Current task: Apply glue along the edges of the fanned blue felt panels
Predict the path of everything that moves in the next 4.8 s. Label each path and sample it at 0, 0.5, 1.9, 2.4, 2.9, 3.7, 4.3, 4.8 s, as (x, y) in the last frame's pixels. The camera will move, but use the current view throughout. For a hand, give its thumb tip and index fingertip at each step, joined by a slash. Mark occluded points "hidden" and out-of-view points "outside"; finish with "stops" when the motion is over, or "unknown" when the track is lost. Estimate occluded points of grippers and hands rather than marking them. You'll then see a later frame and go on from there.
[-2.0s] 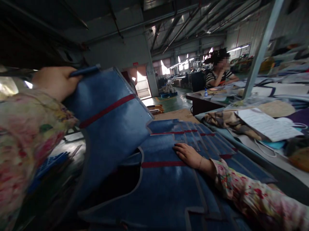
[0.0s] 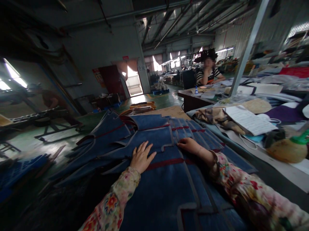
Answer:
blue felt panel with red stripe: (151, 138) (150, 138) (147, 143) (147, 143) (147, 143) hidden hidden hidden
blue felt panel with red stripe: hidden hidden (110, 132) (72, 118) (98, 136) (146, 169) (148, 174) (148, 174)
left hand: (154, 153)/(153, 145) (156, 152)/(155, 144) (111, 151)/(112, 146) (41, 116)/(37, 114) unknown
right hand: (177, 144)/(180, 147) (176, 146)/(177, 148) (161, 150)/(157, 144) (161, 150)/(157, 144) (161, 149)/(156, 144) (165, 137)/(160, 137) (164, 145)/(163, 138) (173, 131)/(168, 129)

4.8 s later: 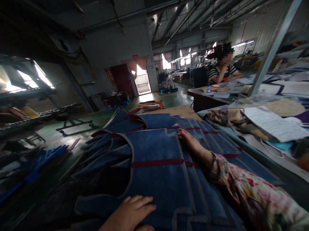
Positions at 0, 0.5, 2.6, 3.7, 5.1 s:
blue felt panel with red stripe: hidden hidden (119, 108) (149, 139) (150, 139)
left hand: outside/(157, 210) outside/(151, 213) (76, 54)/(64, 53) (141, 151)/(151, 147) (140, 151)/(147, 145)
right hand: (182, 131)/(178, 128) (173, 145)/(169, 139) (172, 147)/(168, 140) (174, 146)/(170, 145) (168, 125)/(167, 122)

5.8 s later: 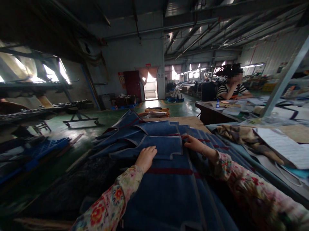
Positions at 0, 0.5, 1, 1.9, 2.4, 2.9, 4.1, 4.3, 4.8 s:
blue felt panel with red stripe: hidden hidden (128, 131) (99, 111) (125, 117) (156, 159) (155, 164) stops
left hand: (151, 155)/(158, 153) (152, 159)/(159, 154) (129, 135)/(127, 134) (68, 84)/(61, 81) (110, 71)/(107, 72) (131, 175)/(147, 172) (130, 167)/(132, 168) (115, 151)/(118, 149) (113, 140)/(117, 138)
right hand: (186, 145)/(182, 140) (170, 150)/(167, 142) stops

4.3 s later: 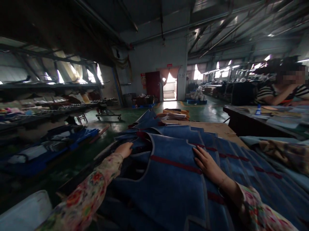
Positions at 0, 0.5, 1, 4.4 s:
blue felt panel with red stripe: hidden (117, 145) (115, 152) (107, 118)
left hand: (133, 150)/(136, 148) (132, 138)/(136, 137) (89, 168)/(96, 162) (105, 73)/(98, 70)

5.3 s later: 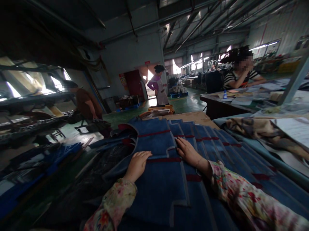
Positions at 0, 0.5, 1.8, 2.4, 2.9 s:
blue felt panel with red stripe: hidden hidden (107, 143) (110, 142) (116, 136)
left hand: (144, 160)/(153, 156) (143, 161)/(151, 158) (128, 137)/(128, 136) (128, 139)/(127, 137) (100, 134)/(101, 134)
right hand: (178, 149)/(175, 140) (175, 144)/(173, 135) (166, 151)/(164, 141) stops

